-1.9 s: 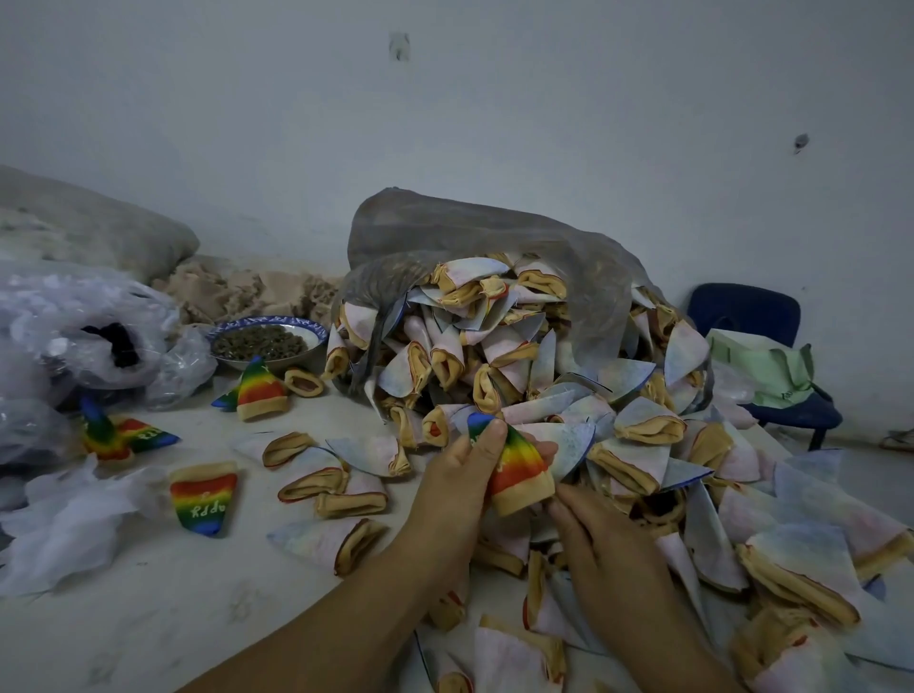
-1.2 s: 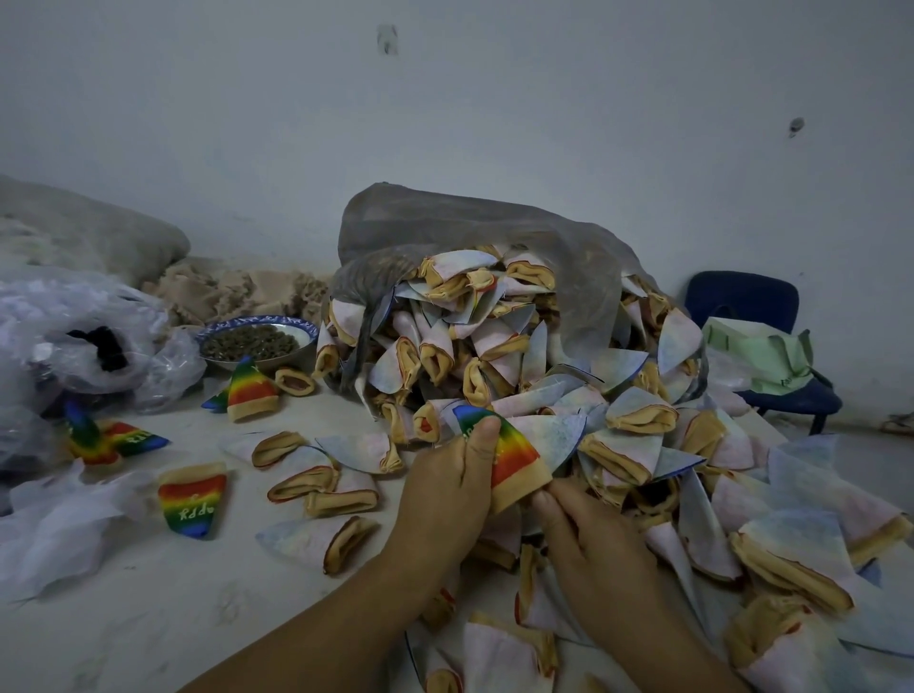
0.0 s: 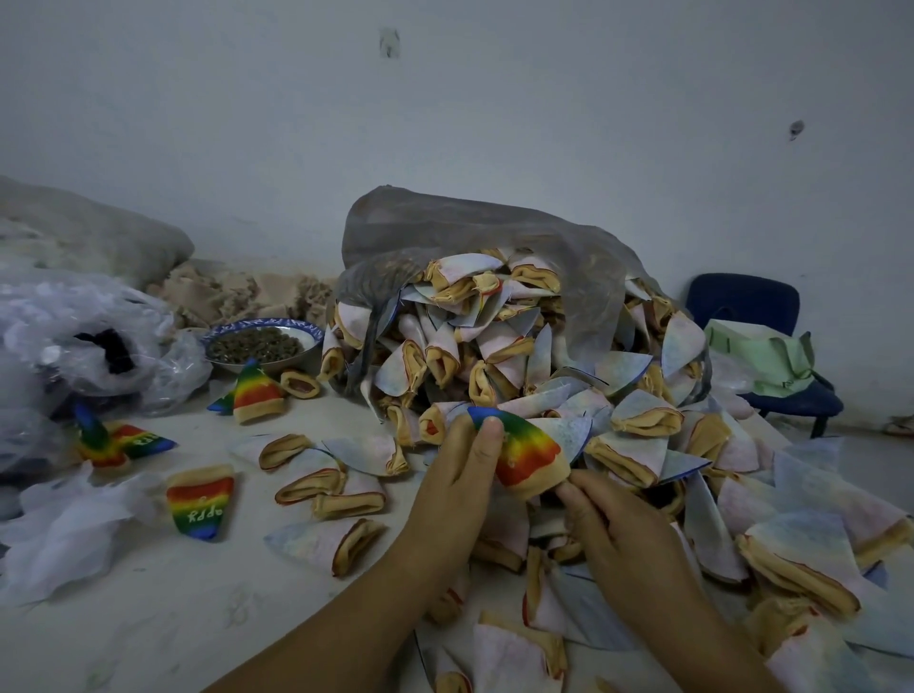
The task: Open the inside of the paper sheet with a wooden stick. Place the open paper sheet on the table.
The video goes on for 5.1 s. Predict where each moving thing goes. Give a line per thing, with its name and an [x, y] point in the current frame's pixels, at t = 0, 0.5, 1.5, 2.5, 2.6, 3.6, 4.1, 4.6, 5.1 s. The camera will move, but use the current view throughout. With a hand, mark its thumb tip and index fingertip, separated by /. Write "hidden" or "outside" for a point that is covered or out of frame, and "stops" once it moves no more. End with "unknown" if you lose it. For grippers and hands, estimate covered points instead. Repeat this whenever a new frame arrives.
rainbow cone-shaped sheet with tan cuff: [524, 453] [523, 463] [522, 451] [390, 389] [326, 364] [216, 444] stops
rainbow cone-shaped sheet with tan cuff: [273, 450] [273, 450] [273, 450] [273, 450] [273, 450] [273, 447] [345, 441] [553, 439] [565, 458]
thin wooden stick: [562, 486] [569, 483] [572, 469] [542, 457] [541, 458] [536, 466] [534, 466] [583, 389] [597, 412]
left hand: [499, 420]/[523, 415] [506, 423]/[527, 423] [518, 442]/[532, 451] [386, 376]/[400, 397] [310, 355]/[358, 359] [352, 439]/[340, 446] [337, 434]/[335, 432] [524, 430]/[534, 437] [541, 457]/[553, 449]
right hand: [559, 487]/[543, 491] [572, 489]/[549, 481] [581, 482]/[574, 482] [569, 487]/[575, 509] [568, 489]/[574, 510] [558, 497]/[567, 519] [557, 497]/[565, 519] [561, 431]/[551, 443] [569, 458]/[561, 473]

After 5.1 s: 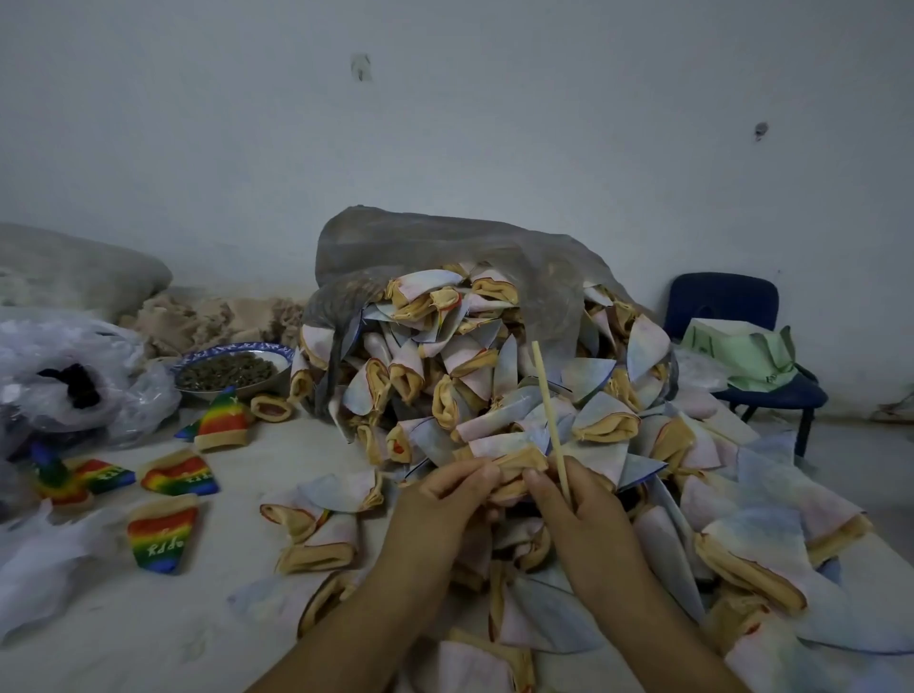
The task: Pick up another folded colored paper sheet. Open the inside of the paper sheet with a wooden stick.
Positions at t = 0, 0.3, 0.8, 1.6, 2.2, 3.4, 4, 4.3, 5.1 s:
rainbow cone-shaped sheet with tan cuff: [514, 470] [506, 470] [509, 474] [502, 488] [495, 470] [401, 447] [403, 452] [401, 441] [397, 462]
thin wooden stick: [551, 421] [566, 446] [565, 453] [554, 442] [558, 440] [480, 451] [451, 488] [466, 483] [460, 491]
left hand: [497, 469]/[509, 461] [484, 465]/[512, 454] [495, 474]/[518, 469] [492, 458]/[542, 462] [477, 449]/[509, 458] [392, 408]/[422, 402] [403, 415]/[418, 425] [423, 428]/[461, 456] [419, 415]/[425, 444]
right hand: [526, 469]/[518, 484] [530, 466]/[510, 482] [539, 459]/[523, 483] [523, 464]/[496, 488] [521, 468]/[510, 476] [517, 484]/[496, 506] [486, 511]/[477, 510] [477, 500]/[470, 493] [493, 528]/[493, 524]

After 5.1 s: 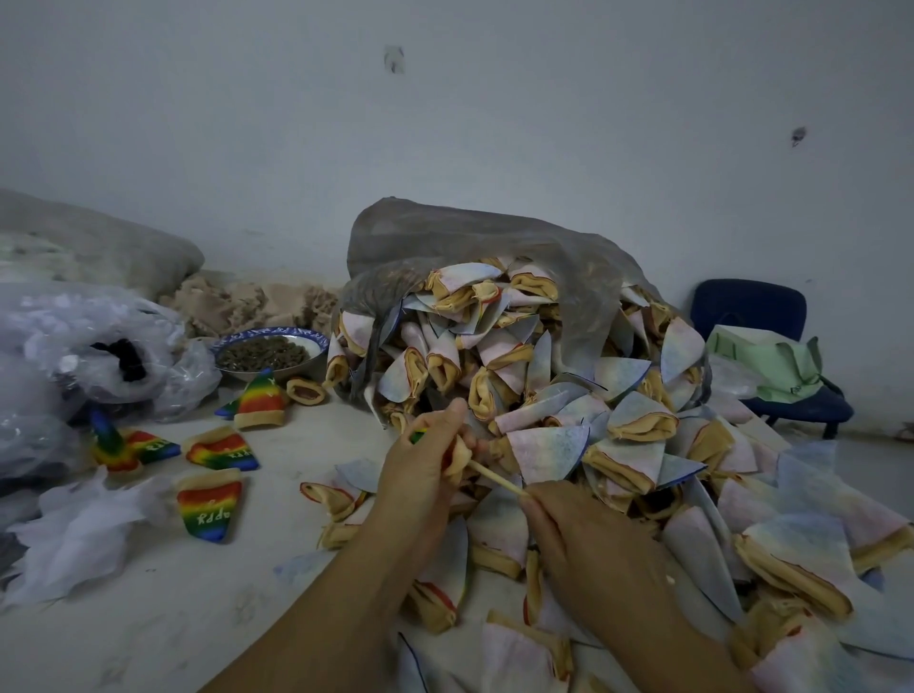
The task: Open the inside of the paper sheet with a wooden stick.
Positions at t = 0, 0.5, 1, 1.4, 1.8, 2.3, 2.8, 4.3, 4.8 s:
rainbow cone-shaped sheet with tan cuff: [444, 447] [445, 465] [444, 462] [449, 443] [485, 430] [451, 450] [458, 449] [480, 448] [482, 441]
thin wooden stick: [498, 480] [493, 490] [492, 494] [502, 486] [535, 461] [503, 482] [505, 482] [523, 480] [519, 479]
left hand: [463, 404]/[468, 432] [469, 421]/[458, 458] [483, 426]/[469, 486] [504, 431]/[503, 473] [480, 395]/[523, 411] [464, 408]/[466, 427] [477, 401]/[481, 440] [487, 442]/[508, 440] [489, 425]/[510, 426]
right hand: [530, 518]/[531, 514] [513, 510]/[510, 512] [503, 506]/[494, 512] [510, 499]/[500, 501] [551, 485]/[537, 483] [524, 501]/[520, 512] [528, 507]/[509, 520] [541, 498]/[525, 496] [531, 496]/[512, 500]

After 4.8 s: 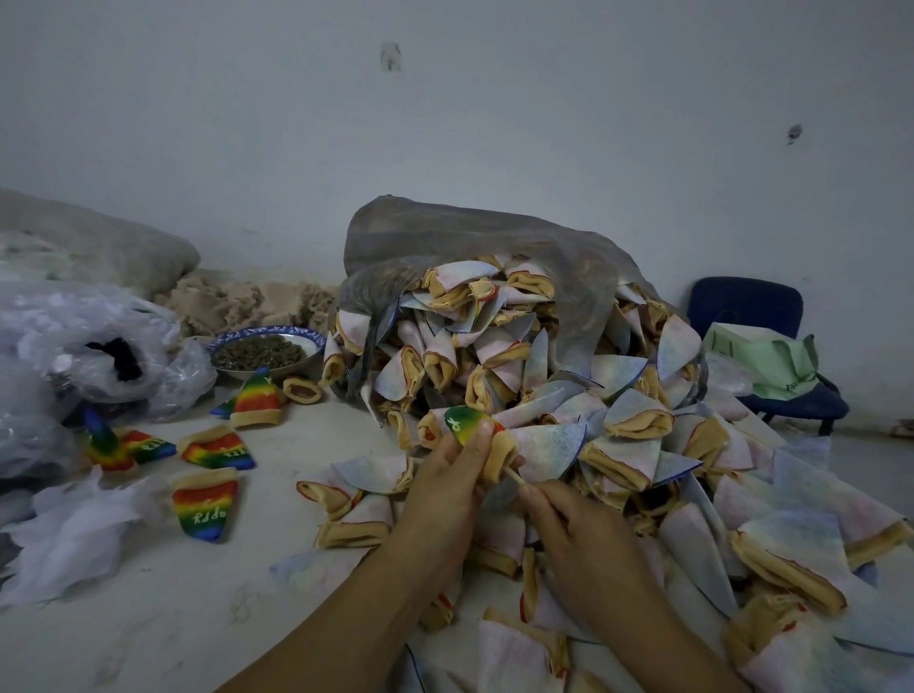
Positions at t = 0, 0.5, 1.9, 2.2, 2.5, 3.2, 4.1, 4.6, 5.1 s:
rainbow cone-shaped sheet with tan cuff: [478, 439] [471, 440] [457, 429] [469, 429] [469, 431] [472, 458] [496, 414] [472, 436] [453, 455]
thin wooden stick: [516, 477] [517, 482] [503, 476] [507, 480] [509, 475] [515, 484] [544, 464] [525, 468] [511, 479]
left hand: [486, 423]/[506, 424] [491, 430]/[514, 427] [464, 412]/[494, 418] [485, 424]/[524, 445] [471, 414]/[514, 421] [440, 401]/[484, 413] [444, 404]/[472, 408] [452, 404]/[476, 394] [438, 396]/[469, 418]
right hand: [527, 494]/[509, 498] [535, 498]/[522, 504] [530, 498]/[522, 511] [510, 492]/[503, 502] [531, 497]/[516, 506] [524, 499]/[526, 518] [552, 478]/[531, 482] [545, 487]/[528, 453] [541, 507]/[521, 488]

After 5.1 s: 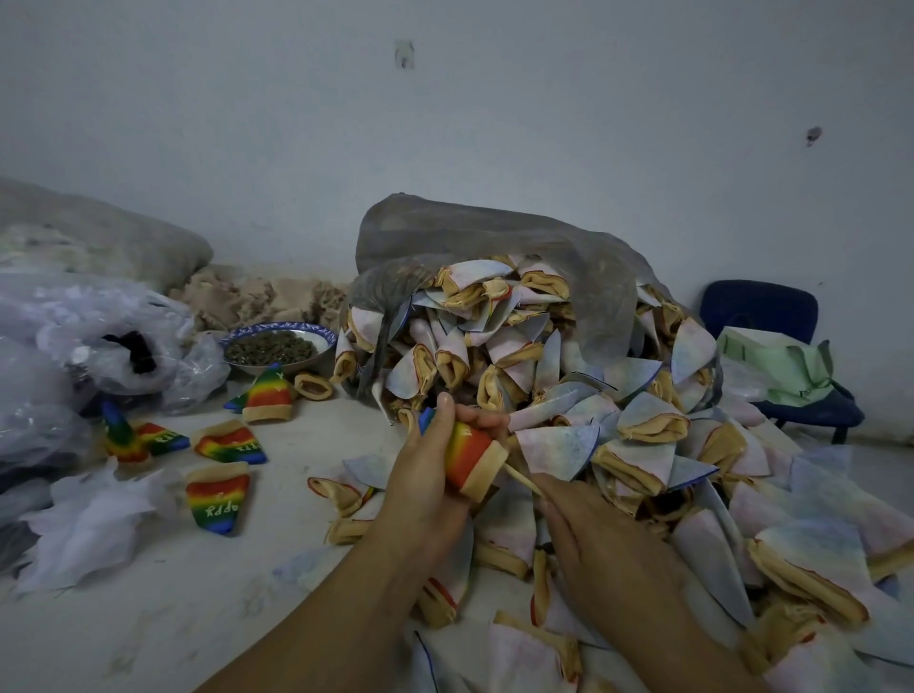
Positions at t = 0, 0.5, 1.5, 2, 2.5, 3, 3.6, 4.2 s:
rainbow cone-shaped sheet with tan cuff: [466, 454] [478, 470] [460, 480] [459, 474] [465, 474] [473, 479] [479, 472] [496, 439]
thin wooden stick: [523, 480] [534, 488] [506, 498] [513, 498] [511, 498] [524, 495] [525, 496] [540, 483]
left hand: [451, 395]/[482, 418] [479, 412]/[482, 461] [451, 418]/[462, 464] [454, 414]/[482, 444] [463, 418]/[473, 479] [474, 423]/[504, 472] [461, 413]/[517, 448] [484, 431]/[499, 427]
right hand: [552, 509]/[532, 489] [559, 521]/[534, 488] [534, 559]/[520, 522] [537, 524]/[520, 515] [522, 510]/[501, 497] [543, 506]/[520, 491] [535, 503]/[524, 513] [549, 493]/[537, 508]

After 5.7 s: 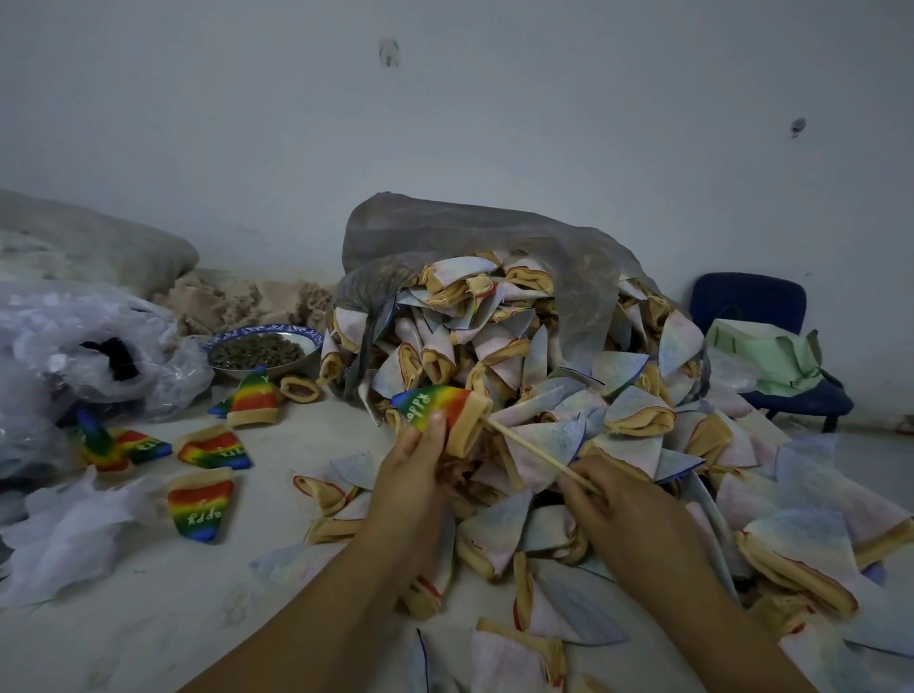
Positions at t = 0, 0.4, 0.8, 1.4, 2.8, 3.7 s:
rainbow cone-shaped sheet with tan cuff: [444, 414] [475, 421] [520, 460] [534, 478] [524, 444] [549, 473]
thin wooden stick: [543, 454] [587, 400] [583, 397] [612, 381] [591, 398] [638, 382]
left hand: [442, 413]/[465, 412] [483, 432]/[496, 423] [523, 455]/[528, 443] [505, 442]/[517, 459] [503, 424]/[516, 436] [527, 463]/[536, 478]
right hand: [564, 477]/[575, 497] [585, 442]/[579, 451] [566, 455]/[548, 455] [578, 438]/[553, 456] [548, 459]/[534, 476] [596, 443]/[555, 447]

